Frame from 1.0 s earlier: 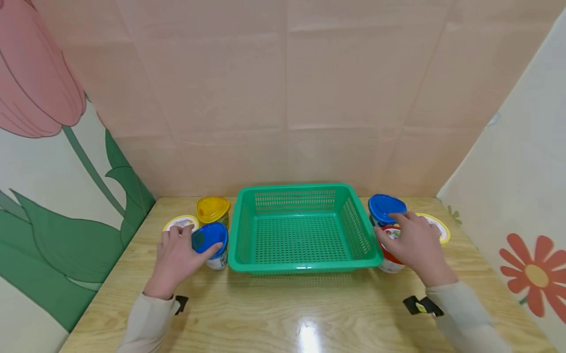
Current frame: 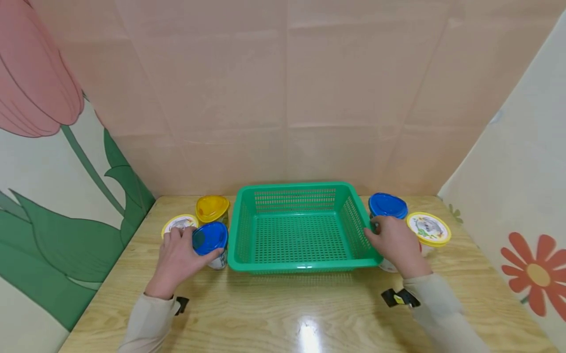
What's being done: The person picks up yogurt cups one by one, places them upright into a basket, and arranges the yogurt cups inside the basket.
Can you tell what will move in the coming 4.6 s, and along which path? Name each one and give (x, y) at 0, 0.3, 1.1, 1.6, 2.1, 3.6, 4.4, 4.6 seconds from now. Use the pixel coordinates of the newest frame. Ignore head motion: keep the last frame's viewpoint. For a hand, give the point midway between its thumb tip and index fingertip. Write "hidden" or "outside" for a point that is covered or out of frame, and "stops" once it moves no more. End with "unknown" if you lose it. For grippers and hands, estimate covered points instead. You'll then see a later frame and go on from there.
blue-lidded yogurt cup: (213, 244) (213, 244) (211, 243) (212, 236) (212, 231) (216, 210) (226, 205) (229, 204)
left hand: (218, 240) (218, 241) (217, 239) (218, 233) (217, 227) (221, 205) (231, 201) (235, 200)

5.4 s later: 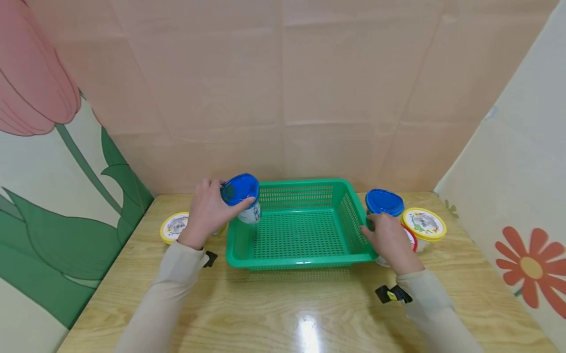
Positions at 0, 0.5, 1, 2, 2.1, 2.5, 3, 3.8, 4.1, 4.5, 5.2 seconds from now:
blue-lidded yogurt cup: (243, 198) (252, 199) (257, 199) (264, 204) stops
left hand: (249, 193) (258, 192) (263, 190) (272, 194) (272, 195) (272, 198) (272, 199) stops

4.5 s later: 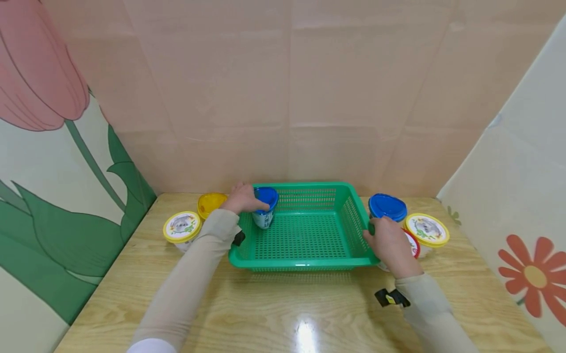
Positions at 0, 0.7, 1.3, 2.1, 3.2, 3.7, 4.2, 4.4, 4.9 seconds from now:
left hand: (271, 201) (271, 202) (271, 202) (266, 191) (208, 206) (192, 214) (193, 221) (195, 222) (196, 226)

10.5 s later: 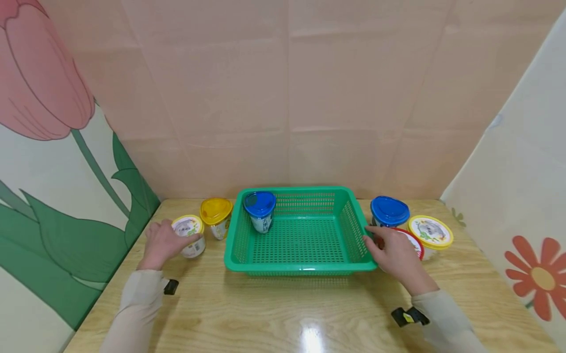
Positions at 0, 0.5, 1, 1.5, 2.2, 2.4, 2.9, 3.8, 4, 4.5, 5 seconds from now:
white yogurt cup with yellow-rimmed lid: (190, 235) (189, 237) (188, 239) (189, 234) (190, 231) (191, 232) (192, 231) (193, 229) (192, 227) (194, 221) (205, 215)
left hand: (196, 234) (196, 234) (195, 236) (195, 233) (198, 228) (199, 228) (201, 227) (200, 225) (199, 223) (202, 218) (211, 210)

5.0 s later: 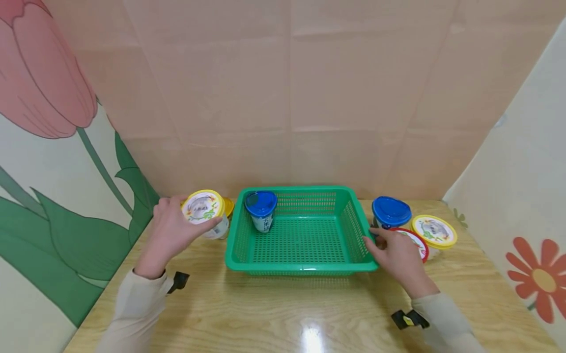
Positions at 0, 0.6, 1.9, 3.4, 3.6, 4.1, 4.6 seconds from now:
white yogurt cup with yellow-rimmed lid: (206, 214) (214, 212) (237, 211) (247, 220) (248, 221) (250, 226) (252, 230)
left hand: (213, 209) (220, 206) (243, 206) (255, 214) (256, 215) (258, 218) (262, 224)

